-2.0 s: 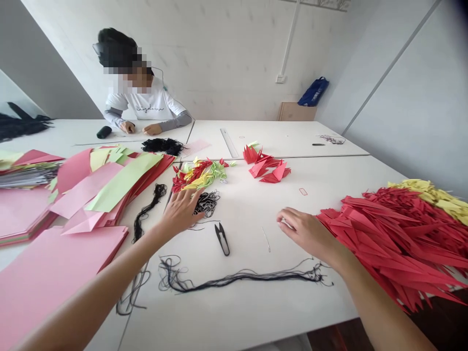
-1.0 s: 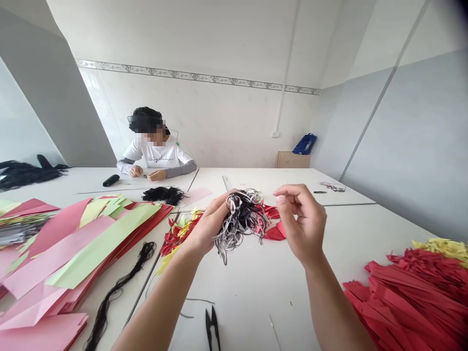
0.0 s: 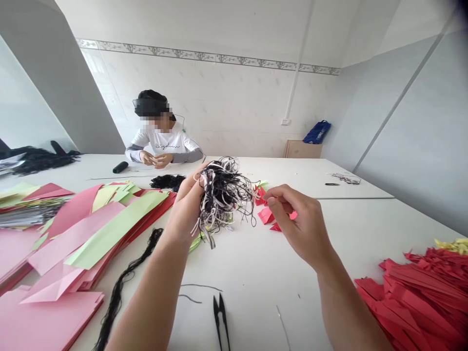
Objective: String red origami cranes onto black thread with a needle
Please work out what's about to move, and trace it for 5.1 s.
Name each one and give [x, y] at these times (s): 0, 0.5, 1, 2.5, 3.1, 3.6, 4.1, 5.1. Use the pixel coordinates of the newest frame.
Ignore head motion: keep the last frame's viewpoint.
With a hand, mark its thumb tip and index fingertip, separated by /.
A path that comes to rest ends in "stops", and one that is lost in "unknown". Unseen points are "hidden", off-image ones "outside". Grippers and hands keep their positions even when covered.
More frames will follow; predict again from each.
tangled black and white thread bundle: [241, 206] [233, 199] [237, 200] [253, 218] [256, 221] [261, 221] [249, 237] [333, 294]
single black thread strand: hidden hidden hidden hidden [279, 201] [295, 200] [343, 201] [336, 210]
right hand: [270, 200]/[265, 207] [271, 206]/[265, 203] [256, 225]/[252, 227] [276, 213]/[266, 199] [288, 205]/[288, 210] [312, 196]/[314, 204] [443, 166]/[440, 188] [377, 167]/[369, 187]

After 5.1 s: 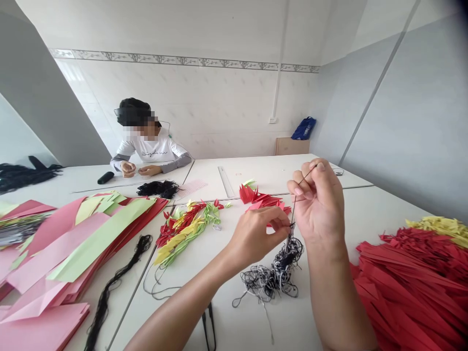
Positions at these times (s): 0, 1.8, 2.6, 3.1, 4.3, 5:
tangled black and white thread bundle: [273, 273] [160, 201] [197, 264] stops
single black thread strand: [295, 202] [320, 231] [282, 236] [248, 179] [229, 218] [223, 236]
left hand: [286, 231]/[288, 231] [150, 168]/[142, 168] [266, 219]/[276, 196] [197, 168]/[198, 188] [223, 195]/[235, 174] [231, 193]/[230, 199]
right hand: [314, 161]/[315, 179] [402, 162]/[390, 175] [283, 177]/[285, 186] [294, 166]/[295, 174] [236, 198]/[231, 197] [256, 183]/[255, 189]

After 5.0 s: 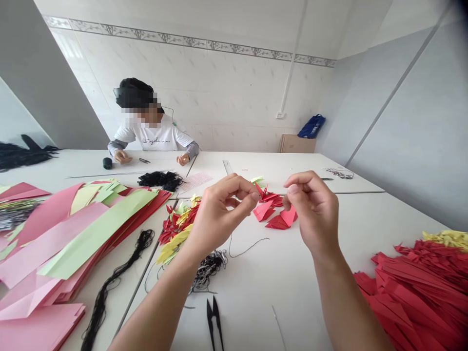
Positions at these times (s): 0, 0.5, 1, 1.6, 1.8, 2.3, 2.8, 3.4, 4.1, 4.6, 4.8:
sewing needle: [281, 195] [274, 198] [268, 200] [264, 200] stops
right hand: [290, 186]/[287, 193] [286, 193]/[284, 202] [278, 200]/[286, 204] [269, 204]/[271, 213] [267, 205]/[266, 213] stops

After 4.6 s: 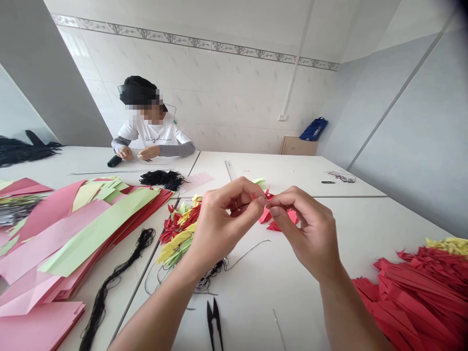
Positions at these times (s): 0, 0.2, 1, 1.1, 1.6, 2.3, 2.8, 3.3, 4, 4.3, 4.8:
sewing needle: [268, 205] [267, 205] [267, 205] [267, 205] [267, 205] [268, 206] hidden hidden [280, 196] hidden hidden
single black thread strand: [247, 253] [247, 253] [246, 253] [246, 253] [246, 253] [247, 253] [249, 253] [249, 252] [249, 253] [250, 252] [255, 246]
right hand: [272, 208]/[269, 214] [272, 209]/[270, 215] [272, 209]/[271, 216] [272, 209]/[269, 215] [272, 210]/[269, 215] [271, 209]/[270, 216] [274, 205]/[268, 204] [276, 201]/[273, 208] [285, 194]/[282, 204] [274, 200]/[274, 208] [293, 186]/[290, 195]

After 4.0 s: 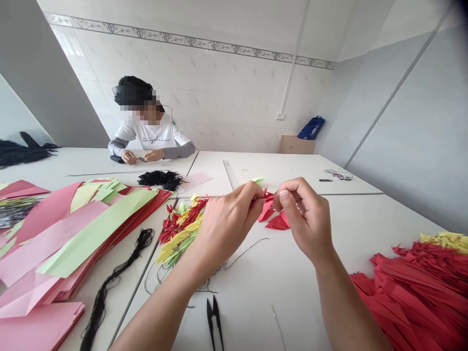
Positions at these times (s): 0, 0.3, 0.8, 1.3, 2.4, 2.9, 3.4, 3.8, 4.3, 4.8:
sewing needle: [276, 194] hidden hidden hidden hidden [268, 193] [311, 162] [355, 154] [418, 157] outside
single black thread strand: [247, 250] [248, 249] [253, 243] [240, 253] [235, 258] [263, 191] [285, 182] [319, 183] [334, 198] [361, 225]
left hand: [257, 199]/[255, 205] [258, 199]/[256, 206] [254, 201]/[258, 211] [259, 205]/[261, 209] [260, 202]/[267, 204] [255, 191]/[256, 194] [266, 194]/[266, 196] [256, 207]/[254, 196] [262, 215]/[269, 204] [262, 200]/[262, 194]
right hand: [281, 192]/[279, 202] [270, 198]/[271, 206] [289, 184]/[287, 192] [268, 196]/[268, 207] [281, 196]/[279, 204] [273, 195]/[279, 201] [314, 170]/[302, 177] [351, 157]/[338, 155] [367, 156]/[352, 152] outside/[455, 160]

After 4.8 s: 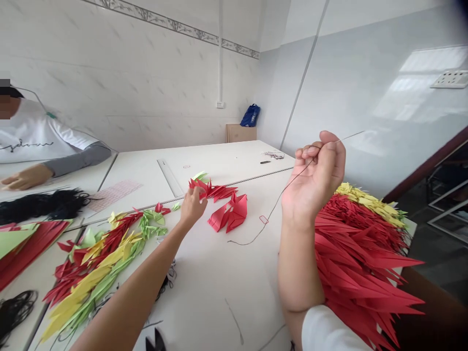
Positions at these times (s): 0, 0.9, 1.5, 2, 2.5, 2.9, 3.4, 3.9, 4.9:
sewing needle: [351, 136] [350, 134] [318, 136] [313, 138] [319, 137] [312, 138] [308, 138] [187, 195] [244, 162]
single black thread strand: [275, 207] [277, 208] [264, 211] [260, 206] [263, 206] [260, 205] [258, 205] [208, 256] [232, 221]
red origami crane: [200, 189] [207, 190] [176, 184] [155, 183] [155, 179] [157, 181] [163, 182] [153, 183] [190, 216]
left hand: [205, 200]/[205, 194] [206, 190]/[202, 182] [170, 184]/[167, 183] [146, 181]/[144, 179] [148, 180]/[145, 171] [150, 181]/[146, 177] [159, 183]/[154, 177] [141, 176]/[146, 176] [191, 208]/[187, 211]
right hand: [331, 144]/[319, 139] [327, 144]/[315, 135] [309, 145]/[294, 150] [304, 147]/[292, 155] [308, 147]/[295, 159] [300, 149]/[290, 160] [295, 148]/[288, 160] [199, 201]/[193, 207] [256, 160]/[249, 166]

